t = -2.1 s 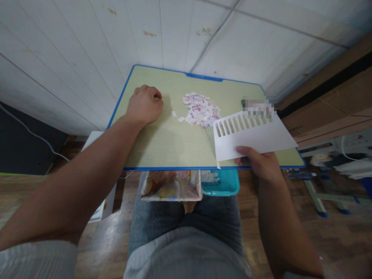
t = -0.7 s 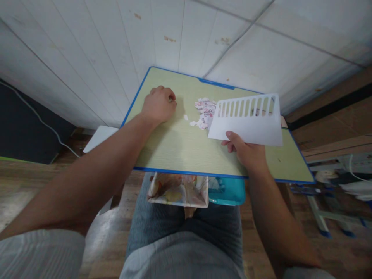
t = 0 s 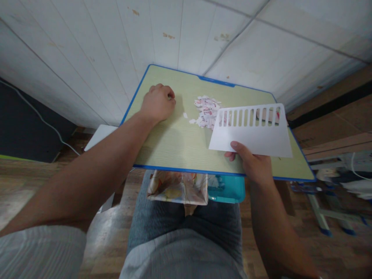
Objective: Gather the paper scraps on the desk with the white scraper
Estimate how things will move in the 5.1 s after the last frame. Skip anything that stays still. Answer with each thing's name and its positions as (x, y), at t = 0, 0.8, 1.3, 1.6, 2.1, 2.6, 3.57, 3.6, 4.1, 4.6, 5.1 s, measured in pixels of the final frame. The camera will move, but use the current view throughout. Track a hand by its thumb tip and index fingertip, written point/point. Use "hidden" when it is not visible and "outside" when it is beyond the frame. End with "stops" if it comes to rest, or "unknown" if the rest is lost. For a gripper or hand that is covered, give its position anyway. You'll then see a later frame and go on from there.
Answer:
white slotted plastic scraper: (251, 130) (248, 135) (240, 142) (263, 134) (274, 133) (272, 132) (244, 122) (244, 122) (254, 122) (248, 122) (251, 121)
right hand: (230, 142)/(232, 155) (224, 149)/(230, 161) (221, 159)/(230, 169) (238, 144)/(243, 152) (260, 136)/(259, 143) (255, 136)/(261, 137) (225, 134)/(227, 145) (225, 135)/(228, 146) (233, 133)/(232, 141) (226, 132)/(227, 145) (227, 131)/(229, 144)

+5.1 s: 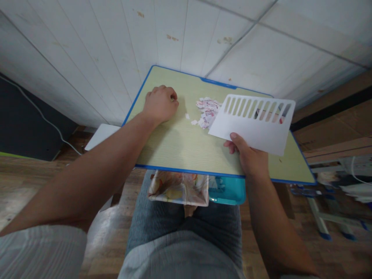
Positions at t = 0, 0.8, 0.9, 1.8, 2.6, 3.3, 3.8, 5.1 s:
white slotted plastic scraper: (253, 123) (249, 121) (245, 122) (238, 128) (234, 135) (234, 135) (232, 135) (259, 138)
right hand: (229, 133)/(230, 146) (233, 138)/(224, 147) (231, 137)/(223, 146) (231, 147)/(231, 157) (230, 154)/(230, 161) (229, 153)/(229, 160) (229, 154)/(229, 160) (246, 152)/(245, 157)

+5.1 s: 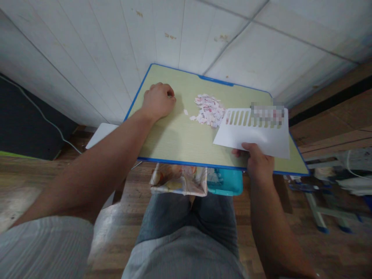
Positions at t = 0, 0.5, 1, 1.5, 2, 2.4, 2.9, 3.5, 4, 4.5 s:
white slotted plastic scraper: (254, 132) (241, 140) (240, 141) (239, 141) (235, 139) (231, 139) (237, 141) (256, 123) stops
right hand: (242, 145)/(242, 150) (231, 155)/(230, 165) (230, 158)/(229, 168) (229, 157)/(228, 168) (225, 154)/(227, 168) (222, 156)/(223, 168) (227, 155)/(227, 169) (238, 133)/(232, 143) (236, 133)/(232, 148) (238, 132)/(232, 143)

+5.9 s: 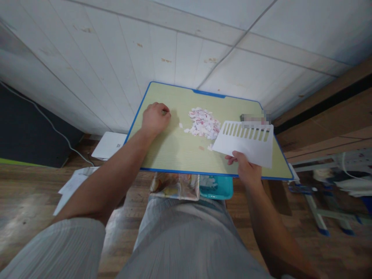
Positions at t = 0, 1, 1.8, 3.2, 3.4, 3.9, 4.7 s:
white slotted plastic scraper: (245, 143) (253, 153) (256, 145) (244, 133) (247, 135) stops
right hand: (234, 152)/(232, 164) (245, 165)/(247, 175) (243, 152)/(242, 163) (233, 143)/(232, 153) (236, 144)/(234, 151) stops

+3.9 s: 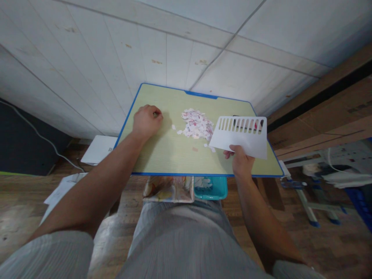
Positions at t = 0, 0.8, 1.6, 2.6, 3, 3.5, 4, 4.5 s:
white slotted plastic scraper: (240, 136) (239, 136) (245, 144) (241, 148) (239, 152) (227, 153) stops
small clump of paper scraps: (210, 147) (211, 148) (216, 157) (216, 166) stops
right hand: (230, 146)/(230, 151) (229, 145)/(228, 152) (236, 154)/(237, 159) (237, 151)/(238, 154) (248, 158)/(241, 165) (241, 150)/(238, 159) (231, 125)/(233, 120) (234, 124)/(238, 117)

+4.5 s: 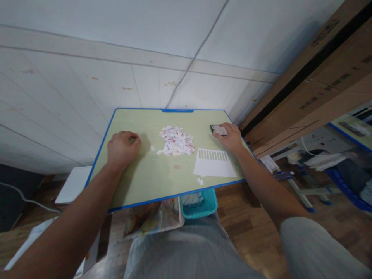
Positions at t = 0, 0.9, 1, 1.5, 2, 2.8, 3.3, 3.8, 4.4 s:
white slotted plastic scraper: (214, 164) (214, 164) (214, 164) (214, 165) (216, 163) (191, 144) (214, 152) (210, 156) (223, 174)
left hand: (136, 139)/(137, 139) (136, 139)/(137, 139) (136, 139)/(137, 139) (136, 139)/(137, 139) (135, 139)/(137, 138) (183, 152)/(181, 142) (200, 149)/(195, 146) (192, 153)/(190, 156) (197, 162)/(206, 163)
right hand: (215, 133)/(217, 126) (211, 134)/(214, 126) (214, 133)/(217, 125) (221, 193)/(214, 164) (229, 175)/(218, 164) (208, 170)/(221, 146) (210, 170)/(205, 171) (210, 167)/(208, 172) (202, 177)/(196, 168)

